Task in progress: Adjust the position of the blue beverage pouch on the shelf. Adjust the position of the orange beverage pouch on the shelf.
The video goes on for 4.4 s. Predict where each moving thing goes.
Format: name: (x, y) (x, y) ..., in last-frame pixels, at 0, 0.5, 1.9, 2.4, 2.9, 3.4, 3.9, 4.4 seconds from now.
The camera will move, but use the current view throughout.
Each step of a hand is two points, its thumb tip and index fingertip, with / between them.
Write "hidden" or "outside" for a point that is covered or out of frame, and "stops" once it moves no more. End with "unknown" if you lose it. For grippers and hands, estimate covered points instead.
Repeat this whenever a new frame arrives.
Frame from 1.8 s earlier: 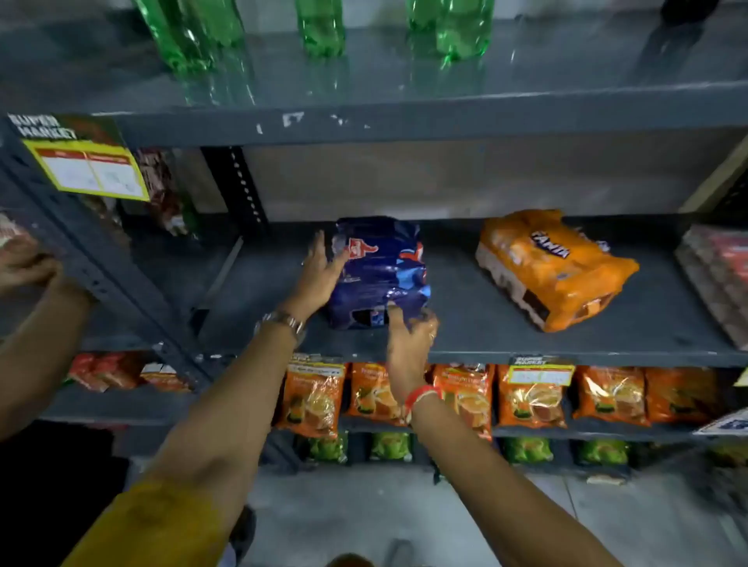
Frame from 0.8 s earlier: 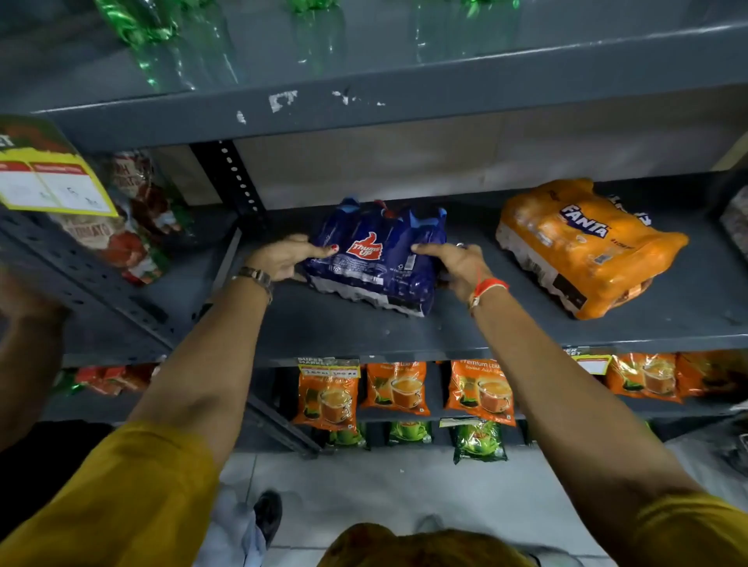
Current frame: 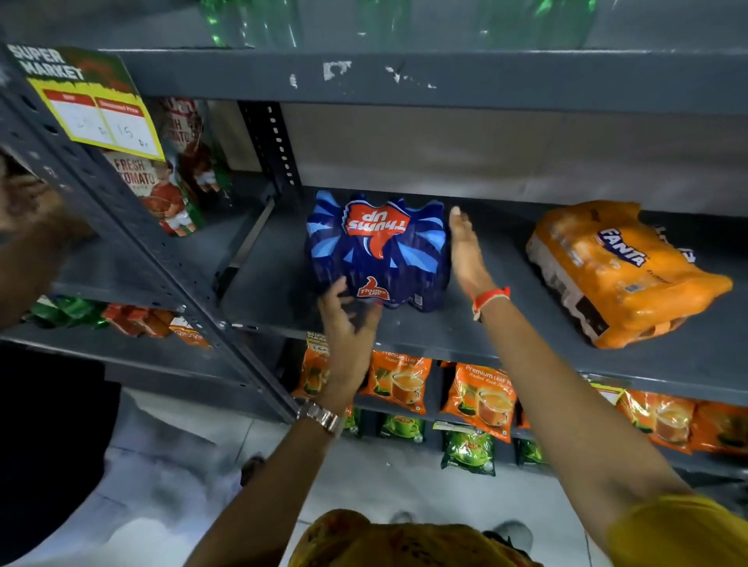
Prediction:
blue Thums Up bottle multipack: (378, 249) (381, 242) (331, 261) stops
orange Fanta bottle multipack: (622, 274) (622, 274) (622, 274) (622, 274) (626, 272) (618, 246) (619, 264) (618, 264)
left hand: (383, 306)/(344, 275) (391, 294)/(368, 252) (276, 265)/(269, 253) (375, 252)/(354, 227) (625, 203)/(590, 197) (592, 223)/(553, 208) (586, 288)/(547, 244) outside/(644, 288)
right hand: (447, 204)/(445, 210) (423, 267)/(419, 275) (386, 274)/(405, 270) (555, 283)/(585, 283) (630, 308)/(631, 323) (689, 253)/(692, 258) (688, 299)/(699, 273) (704, 238)/(669, 241)

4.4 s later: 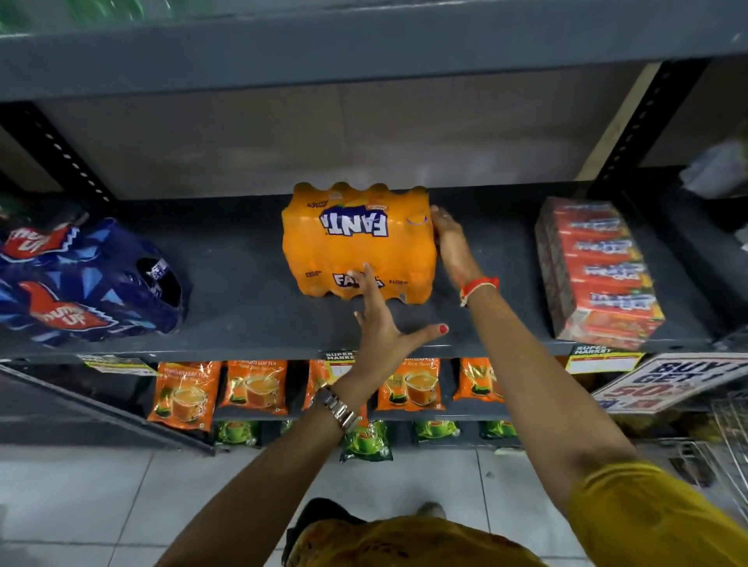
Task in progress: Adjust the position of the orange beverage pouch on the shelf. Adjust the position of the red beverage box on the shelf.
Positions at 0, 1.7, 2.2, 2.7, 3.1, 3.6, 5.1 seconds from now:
orange Fanta bottle multipack: (360, 242) (338, 277) stops
red Maaza juice carton pack: (597, 272) (597, 272) (597, 272) (586, 267) (562, 248) (552, 256) (561, 251)
left hand: (447, 323)/(367, 262) (270, 296)/(272, 292) (289, 286)/(265, 264) (592, 204)/(562, 199) (558, 223)/(519, 226) (522, 277)/(513, 251) (544, 261)/(495, 250)
right hand: (429, 208)/(416, 214) (380, 289)/(413, 267) (539, 294)/(570, 300) (603, 303)/(597, 318) (652, 259)/(666, 250) (648, 285)/(668, 241) (663, 246)/(670, 238)

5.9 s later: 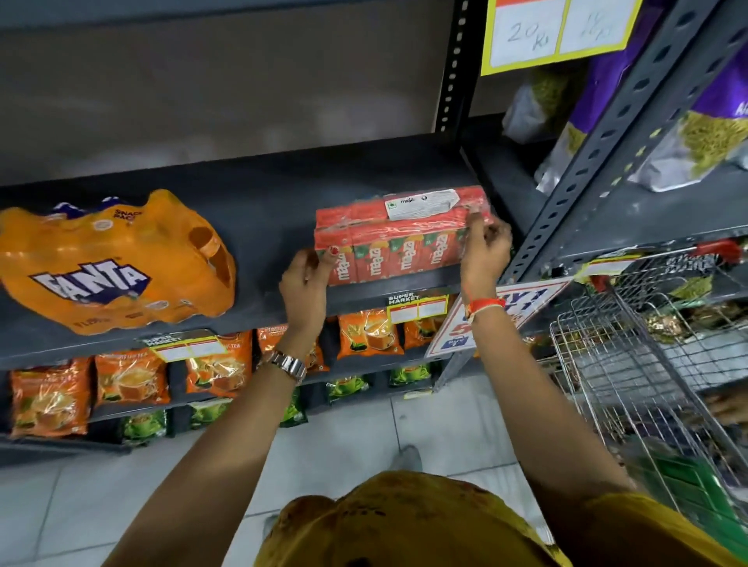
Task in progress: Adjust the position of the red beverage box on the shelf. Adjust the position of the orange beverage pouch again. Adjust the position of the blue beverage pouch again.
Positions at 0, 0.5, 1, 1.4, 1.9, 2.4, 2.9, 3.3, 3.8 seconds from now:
left hand: (332, 254)/(332, 261) (332, 265)/(329, 261) (278, 301)/(259, 282) (32, 324)/(15, 315) (46, 297)/(46, 276) (52, 298)/(44, 277) outside outside outside
right hand: (470, 212)/(478, 219) (484, 224)/(482, 232) (457, 268)/(469, 265) (196, 287)/(227, 264) (176, 269)/(205, 249) (166, 274)/(206, 253) (10, 361)/(28, 354) outside outside

